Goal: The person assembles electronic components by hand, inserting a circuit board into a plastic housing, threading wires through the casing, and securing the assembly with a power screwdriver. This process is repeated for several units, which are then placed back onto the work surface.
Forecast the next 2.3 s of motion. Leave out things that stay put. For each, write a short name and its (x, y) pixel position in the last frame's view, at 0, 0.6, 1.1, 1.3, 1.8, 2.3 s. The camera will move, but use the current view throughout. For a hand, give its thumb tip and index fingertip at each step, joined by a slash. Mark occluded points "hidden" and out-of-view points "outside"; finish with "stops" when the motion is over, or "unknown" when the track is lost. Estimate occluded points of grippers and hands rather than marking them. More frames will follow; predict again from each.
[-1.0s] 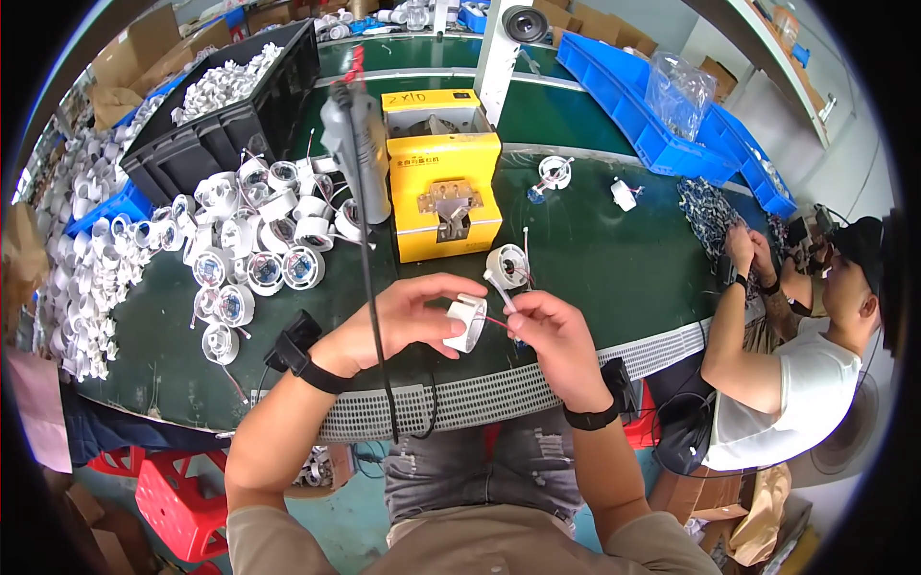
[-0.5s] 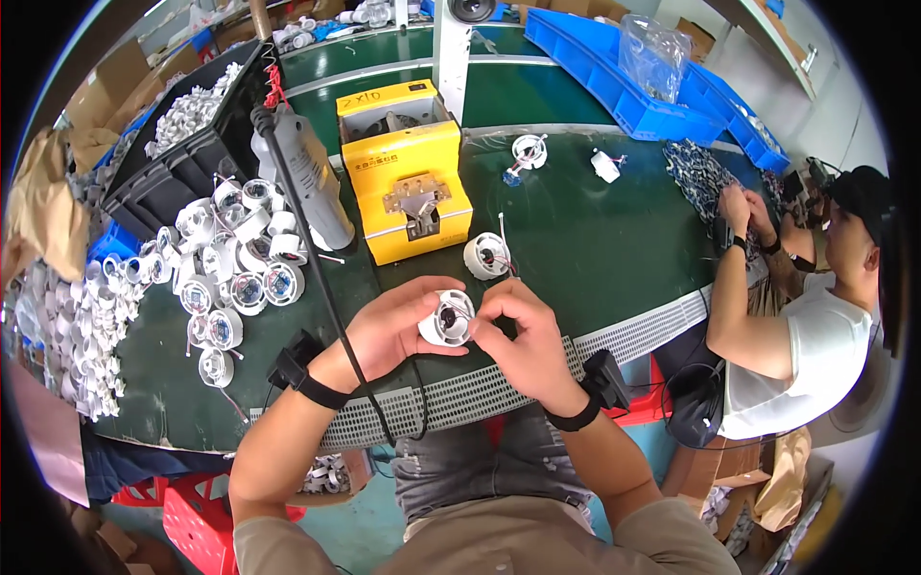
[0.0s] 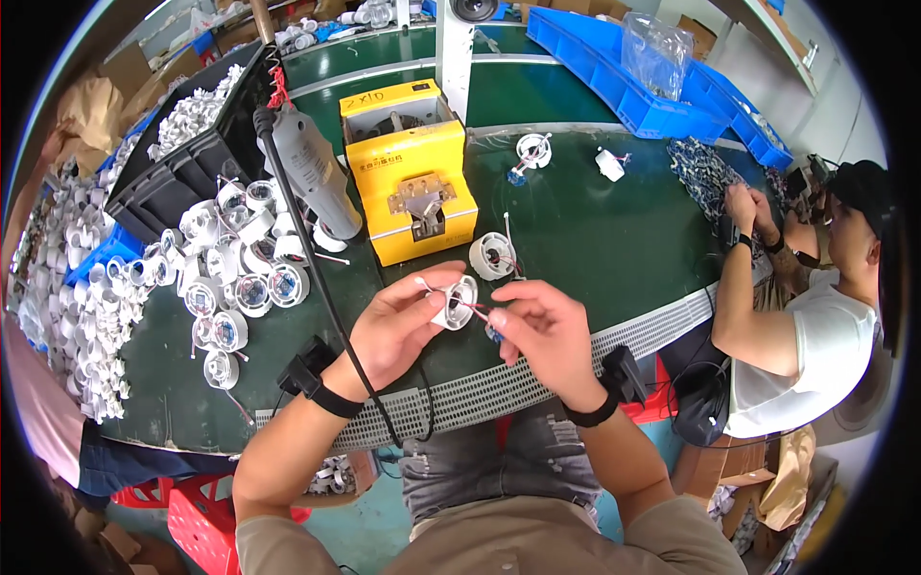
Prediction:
white round plastic housing: (455, 302) (462, 313) (451, 320) (446, 315) (436, 296) (435, 297)
small blue circuit board with wires: (494, 332) (466, 314) (452, 319) (447, 313) (437, 295) (435, 295)
grey power screwdriver: (312, 170) (312, 170) (312, 170) (312, 170) (491, 90) (464, 89)
left hand: (431, 289)/(453, 269) (450, 311)/(464, 252) (454, 321)/(470, 282) (447, 313)/(466, 288) (431, 293)/(445, 272) (434, 297)/(447, 273)
right hand: (495, 320)/(491, 308) (478, 312)/(478, 279) (467, 315)/(455, 292) (384, 245)/(407, 165) (449, 95)/(474, 72) (425, 106)/(443, 94)

